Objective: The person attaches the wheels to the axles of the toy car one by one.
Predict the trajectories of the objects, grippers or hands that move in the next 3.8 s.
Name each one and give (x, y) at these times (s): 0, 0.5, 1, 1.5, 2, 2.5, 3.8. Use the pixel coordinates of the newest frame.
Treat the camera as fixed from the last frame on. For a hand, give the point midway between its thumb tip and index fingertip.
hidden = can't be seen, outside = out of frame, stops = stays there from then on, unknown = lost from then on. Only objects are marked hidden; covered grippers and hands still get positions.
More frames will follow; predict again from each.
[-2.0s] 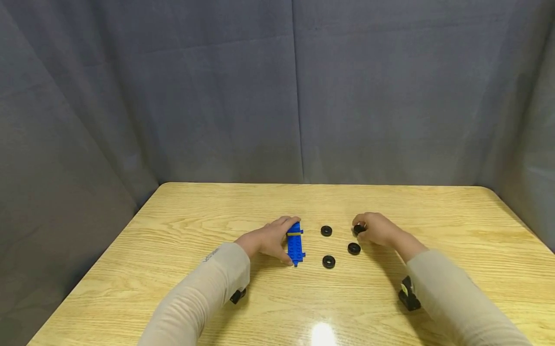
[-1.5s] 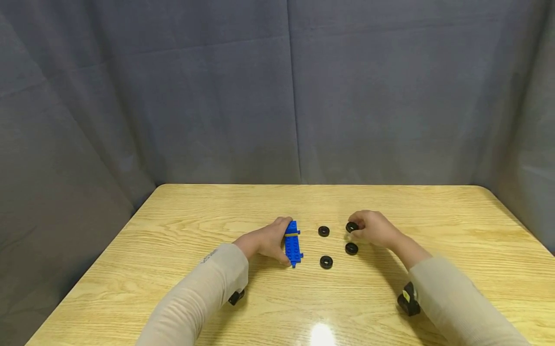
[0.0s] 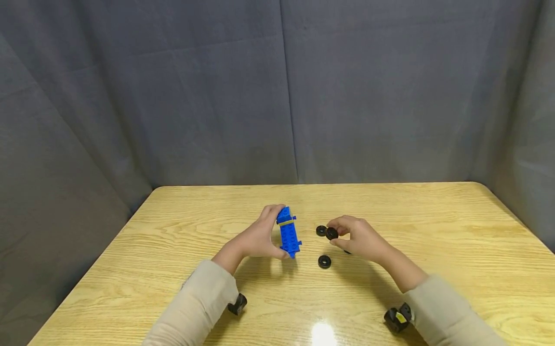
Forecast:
blue toy car chassis with yellow stripe: (289, 233) (289, 230) (292, 230) (295, 232) (296, 233) (297, 234) (299, 240)
black toy wheel: (331, 234) (324, 234) (319, 235) (317, 237) (317, 241) (315, 244) (315, 252)
left hand: (289, 225) (288, 223) (289, 224) (294, 224) (296, 225) (298, 227) (301, 232)
right hand: (328, 231) (321, 233) (316, 234) (314, 235) (314, 238) (312, 241) (313, 249)

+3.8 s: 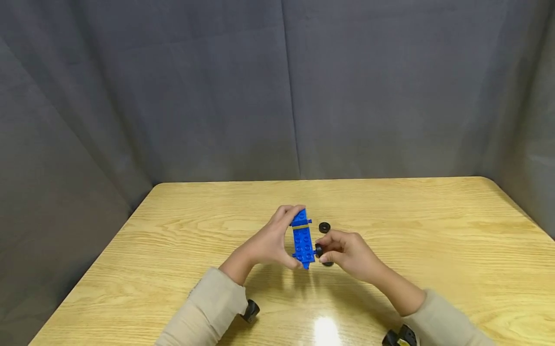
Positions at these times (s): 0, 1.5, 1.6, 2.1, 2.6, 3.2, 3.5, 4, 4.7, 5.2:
black toy wheel: (318, 251) (318, 243) (318, 243) (316, 244) (312, 244) (307, 246) stops
right hand: (316, 247) (316, 240) (315, 240) (318, 238) (328, 235) (341, 234) (347, 233) (350, 234) (348, 239) (349, 244)

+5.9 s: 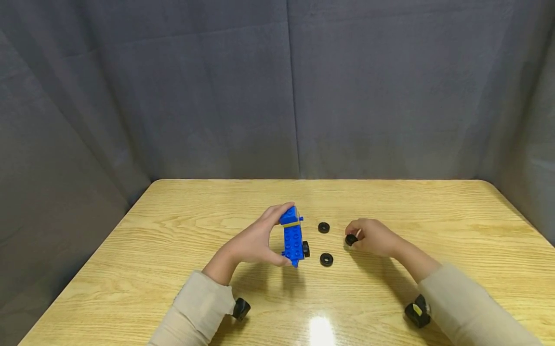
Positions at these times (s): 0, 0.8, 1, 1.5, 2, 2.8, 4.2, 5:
blue toy car chassis with yellow stripe: (292, 236) (295, 238) (297, 239) (298, 242) (301, 244) stops
black toy wheel: (306, 249) (309, 251) (310, 253) (312, 257) (314, 260) (313, 258) (313, 259) (315, 262)
black toy wheel: (351, 239) (345, 230) (343, 229) (336, 229) (334, 231) (333, 230) (327, 228) (323, 228)
left hand: (294, 228) (296, 229) (297, 230) (299, 234) (301, 236) stops
right hand: (346, 237) (340, 228) (338, 228) (331, 228) (329, 230) (326, 229) (325, 223) (321, 229)

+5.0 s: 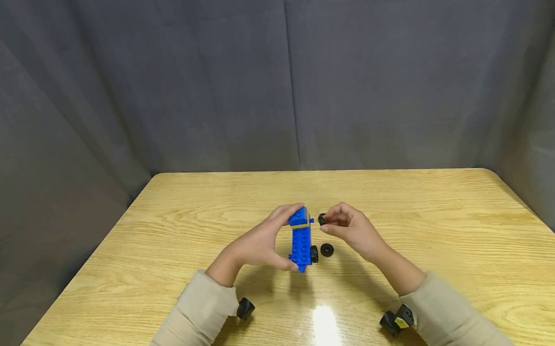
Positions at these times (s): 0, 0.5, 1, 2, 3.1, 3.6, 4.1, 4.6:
blue toy car chassis with yellow stripe: (301, 239) (302, 242) (304, 245) (309, 246) (315, 246) (309, 241) (309, 242) (305, 238)
black toy wheel: (315, 254) (315, 256) (317, 260) (322, 263) (329, 262) (323, 258) (323, 260) (322, 250)
left hand: (301, 231) (302, 233) (305, 235) (310, 237) (315, 236) (309, 233) stops
right hand: (321, 221) (318, 220) (317, 222) (320, 225) (323, 224) (317, 222) (318, 230) (316, 233)

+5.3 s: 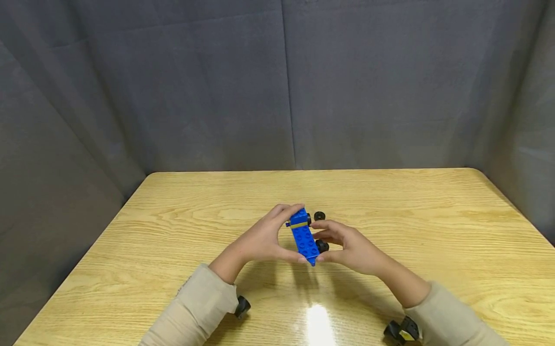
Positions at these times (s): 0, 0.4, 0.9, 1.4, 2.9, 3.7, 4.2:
blue toy car chassis with yellow stripe: (304, 237) (303, 236) (304, 240) (307, 244) (287, 224) (283, 213) (281, 211)
black toy wheel: (319, 246) (321, 244) (323, 243) (325, 237) (303, 211) (289, 197) (285, 196)
black toy wheel: (309, 219) (306, 220) (304, 226) (302, 232) hidden hidden hidden
left hand: (306, 227) (300, 214) (296, 218) (292, 230) (278, 218) (274, 219) (271, 214)
right hand: (312, 236) (313, 238) (318, 240) (324, 234) (327, 227) (319, 237) (319, 240)

